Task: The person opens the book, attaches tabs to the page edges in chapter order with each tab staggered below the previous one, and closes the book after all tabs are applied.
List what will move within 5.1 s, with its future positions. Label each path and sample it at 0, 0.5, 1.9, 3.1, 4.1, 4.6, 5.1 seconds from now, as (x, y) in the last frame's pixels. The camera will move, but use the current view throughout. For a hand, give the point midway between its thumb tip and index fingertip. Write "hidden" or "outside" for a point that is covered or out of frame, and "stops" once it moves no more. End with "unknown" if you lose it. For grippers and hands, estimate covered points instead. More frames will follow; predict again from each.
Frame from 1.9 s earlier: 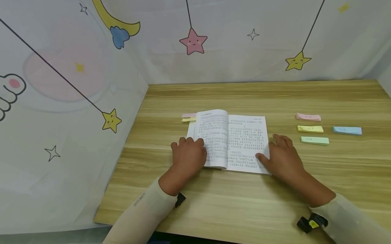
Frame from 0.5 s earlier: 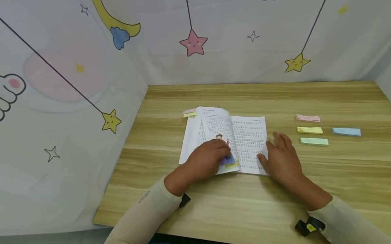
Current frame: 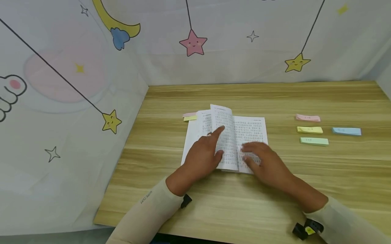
left hand: (219, 140) (222, 145) (211, 140) (223, 166) stops
right hand: (240, 153) (241, 151) (251, 151) (304, 126) (337, 128) (335, 129) unknown

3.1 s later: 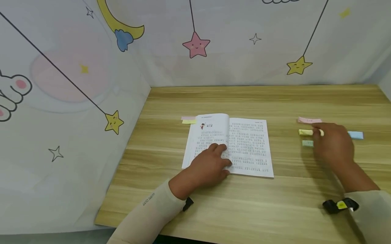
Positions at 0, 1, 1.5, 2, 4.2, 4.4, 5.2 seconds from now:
blue sticky tab: (356, 135) (344, 133) (343, 133) hidden hidden hidden (274, 131)
right hand: (307, 129) (339, 131) (337, 131) unknown

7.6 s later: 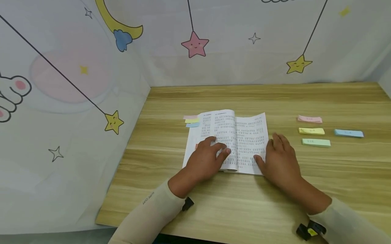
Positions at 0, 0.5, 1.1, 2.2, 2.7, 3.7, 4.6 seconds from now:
left hand: (224, 149) (225, 147) (219, 149) (220, 149) (219, 149) (207, 143) (224, 167)
right hand: (259, 150) (242, 151) (230, 162) (240, 150) (249, 149) (225, 169) (272, 145)

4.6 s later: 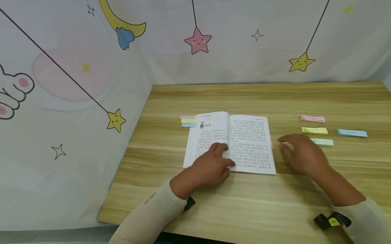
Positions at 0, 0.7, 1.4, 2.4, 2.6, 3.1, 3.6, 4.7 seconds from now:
green sticky tab: (321, 142) (308, 140) (307, 140) hidden hidden hidden hidden (274, 132)
right hand: (274, 145) (305, 138) (304, 141) (263, 130) (263, 130) (263, 130) (263, 130) (263, 141)

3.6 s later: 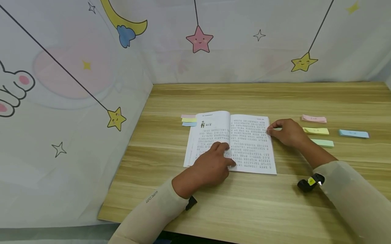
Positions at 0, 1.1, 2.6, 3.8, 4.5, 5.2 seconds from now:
green sticky tab: hidden (275, 132) (227, 102) (196, 127) stops
left hand: (225, 166) (225, 166) (220, 134) (229, 150) (228, 144) (226, 140)
right hand: (264, 130) (264, 141) (240, 159) (262, 152) unknown

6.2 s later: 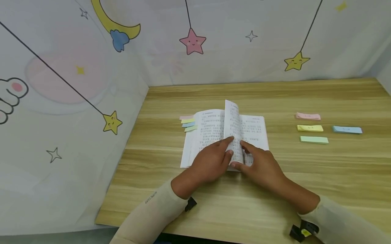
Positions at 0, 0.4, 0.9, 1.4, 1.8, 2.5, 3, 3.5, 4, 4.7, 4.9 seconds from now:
pink sticky tab: (309, 115) (309, 115) (309, 115) (309, 115) (309, 115) (309, 115) (309, 115) (298, 115) (296, 116) (265, 132) (264, 134)
left hand: (229, 144) (225, 142) (227, 146) (215, 149) (226, 157) (227, 166) stops
right hand: (233, 152) (243, 144) (232, 153) (238, 154) (238, 155) (271, 133) (313, 113) (294, 112) (294, 113) (261, 132) (259, 134)

